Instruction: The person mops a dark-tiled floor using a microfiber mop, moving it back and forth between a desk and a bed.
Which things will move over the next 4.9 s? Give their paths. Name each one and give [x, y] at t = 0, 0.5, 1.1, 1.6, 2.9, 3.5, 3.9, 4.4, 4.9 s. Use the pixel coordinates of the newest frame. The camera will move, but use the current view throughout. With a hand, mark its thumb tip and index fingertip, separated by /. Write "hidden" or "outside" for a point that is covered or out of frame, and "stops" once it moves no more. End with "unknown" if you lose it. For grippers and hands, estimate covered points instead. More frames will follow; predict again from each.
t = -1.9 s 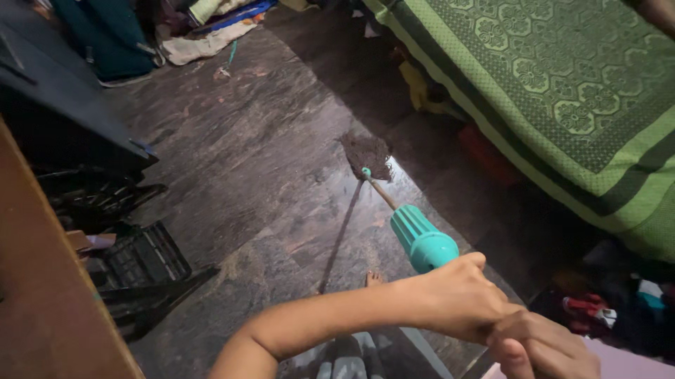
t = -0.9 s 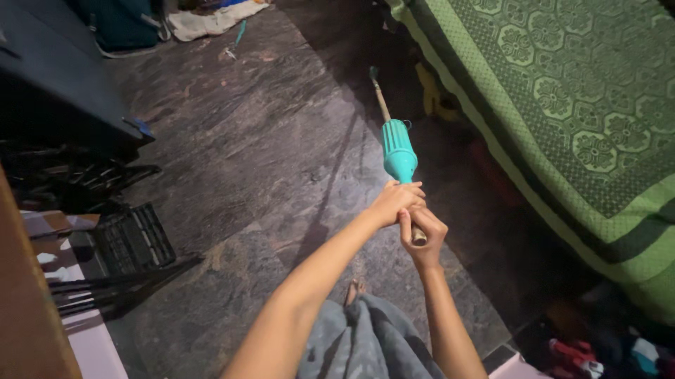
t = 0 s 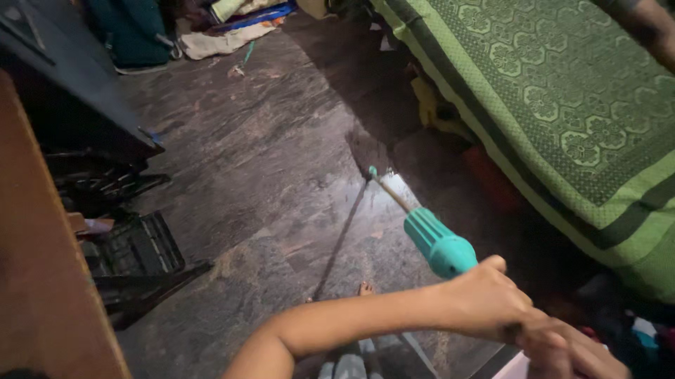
string mop with teal wringer: [436, 240] [413, 208] [391, 117] [397, 145] [377, 207] [368, 200] [410, 304] [396, 349] [345, 268]
left hand: [518, 339]/[531, 327] [470, 299]/[475, 283] [404, 174]/[404, 170] [420, 199]/[416, 198] [434, 260]/[433, 257] [414, 243]/[408, 245] outside outside [416, 304]/[412, 298]
right hand: [545, 317]/[535, 326] [489, 287]/[480, 301] [384, 167]/[389, 166] [405, 192]/[408, 193] [447, 259]/[442, 264] [415, 248]/[416, 250] outside outside [421, 311]/[412, 319]

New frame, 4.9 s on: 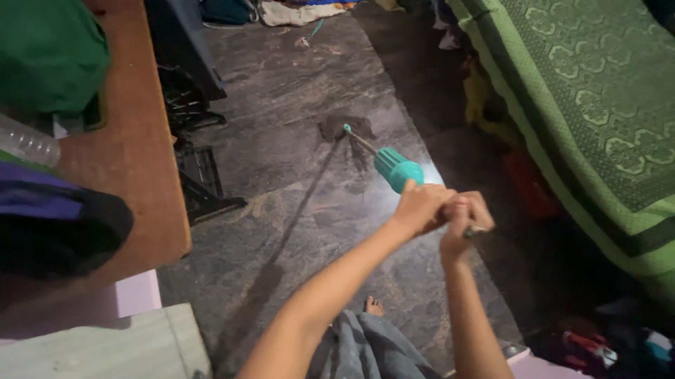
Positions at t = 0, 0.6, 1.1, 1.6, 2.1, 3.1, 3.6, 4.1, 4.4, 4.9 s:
string mop with teal wringer: [397, 169] [428, 215] [428, 229] [356, 148] [361, 167] [347, 178] [281, 143] [313, 205] [312, 214] [280, 154]
left hand: [451, 213]/[449, 208] [510, 285]/[504, 272] [553, 301]/[554, 286] [395, 193]/[400, 187] [405, 219]/[403, 218] [426, 220]/[420, 205] [320, 178]/[313, 180] [400, 246]/[395, 240] [407, 259]/[401, 250] [351, 178]/[345, 184]
right hand: [462, 201]/[452, 210] [550, 281]/[531, 287] [618, 296]/[582, 307] [395, 189]/[394, 192] [403, 217]/[405, 216] [432, 202]/[421, 213] [300, 182]/[303, 191] [405, 239]/[405, 261] [412, 266]/[414, 281] [347, 167]/[342, 183]

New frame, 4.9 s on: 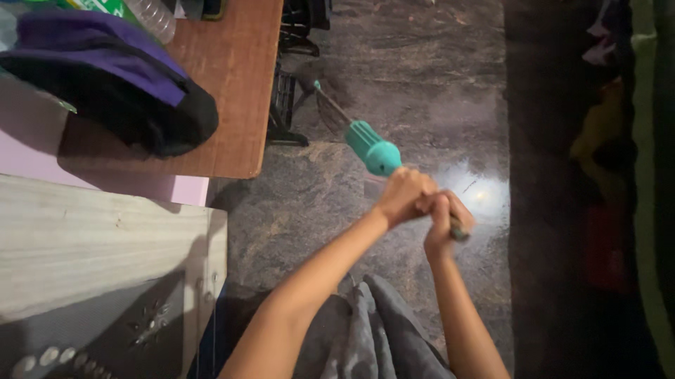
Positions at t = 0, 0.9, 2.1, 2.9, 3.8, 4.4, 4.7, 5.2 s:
string mop with teal wringer: [370, 146] [424, 252] [376, 171] [461, 294] [366, 166] [476, 308] [480, 338] [410, 205]
left hand: [434, 198]/[424, 202] [531, 339]/[528, 325] [458, 229]/[445, 225] outside [424, 220]/[413, 221] outside outside [453, 275]/[460, 264]
right hand: [443, 196]/[428, 208] [608, 360]/outside [468, 229]/[453, 247] outside [416, 231]/[413, 243] outside outside [446, 289]/[440, 292]

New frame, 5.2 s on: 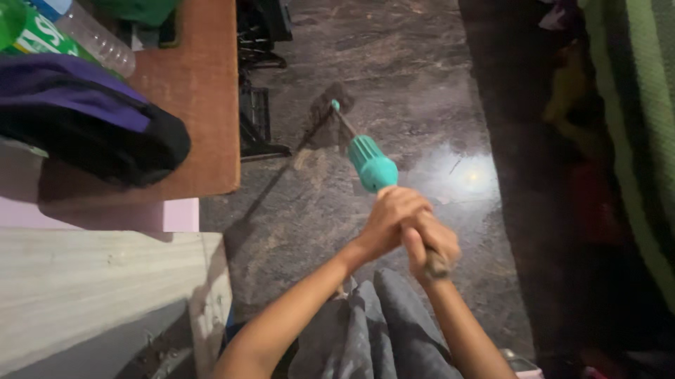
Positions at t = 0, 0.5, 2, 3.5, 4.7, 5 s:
string mop with teal wringer: [370, 162] [376, 142] [467, 264] outside outside outside
left hand: [423, 222]/[427, 210] [427, 198]/[427, 190] [503, 352]/[519, 344] outside outside outside
right hand: [410, 226]/[408, 233] [412, 203]/[415, 215] [521, 369]/[508, 360] outside outside outside

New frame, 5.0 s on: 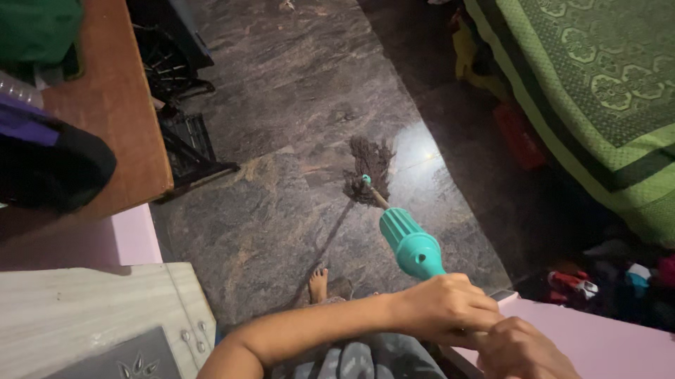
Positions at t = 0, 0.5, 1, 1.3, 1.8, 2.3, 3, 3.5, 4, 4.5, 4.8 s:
string mop with teal wringer: [408, 241] [403, 154] [392, 118] [410, 169] [423, 237] [420, 153] [408, 125] [439, 267] [413, 203] [360, 128] [368, 178]
left hand: [488, 350]/[492, 331] [463, 220]/[470, 213] [421, 175]/[432, 165] [449, 238]/[460, 231] [472, 347]/[484, 336] [468, 227]/[489, 217] [449, 188]/[450, 183] outside [518, 290]/[519, 276] [404, 169]/[399, 173] [426, 232]/[432, 214]
right hand: [487, 363]/[495, 367] [471, 216]/[465, 216] [414, 167]/[415, 172] [442, 234]/[442, 237] [497, 350]/[498, 364] [500, 222]/[488, 212] [442, 174]/[439, 179] [527, 348]/[525, 354] [544, 321]/[532, 312] [389, 170]/[389, 176] [424, 235]/[418, 237]

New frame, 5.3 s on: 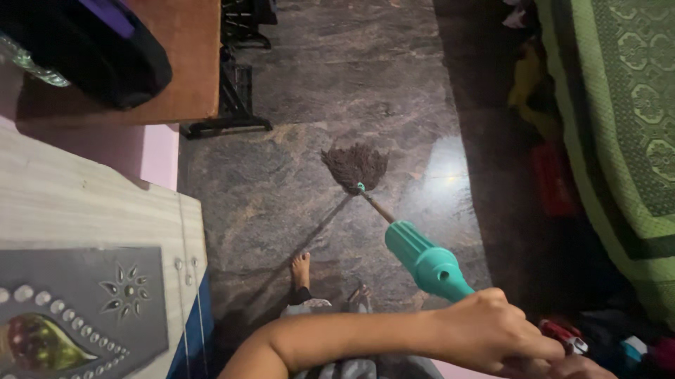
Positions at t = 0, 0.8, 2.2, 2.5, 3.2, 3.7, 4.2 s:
string mop with teal wringer: [423, 257] [368, 98] [415, 203] [414, 128] [452, 155] [458, 250] [453, 268]
left hand: [530, 367]/[548, 360] [413, 142]/[414, 137] [475, 311]/[481, 298] [451, 210]/[450, 198] [500, 251]/[504, 241] outside/[517, 373] [512, 356]/[558, 320]
right hand: [552, 378]/[534, 340] [406, 139]/[404, 143] [487, 331]/[489, 337] [461, 189]/[455, 185] [504, 236]/[497, 236] outside [495, 371]/[493, 369]

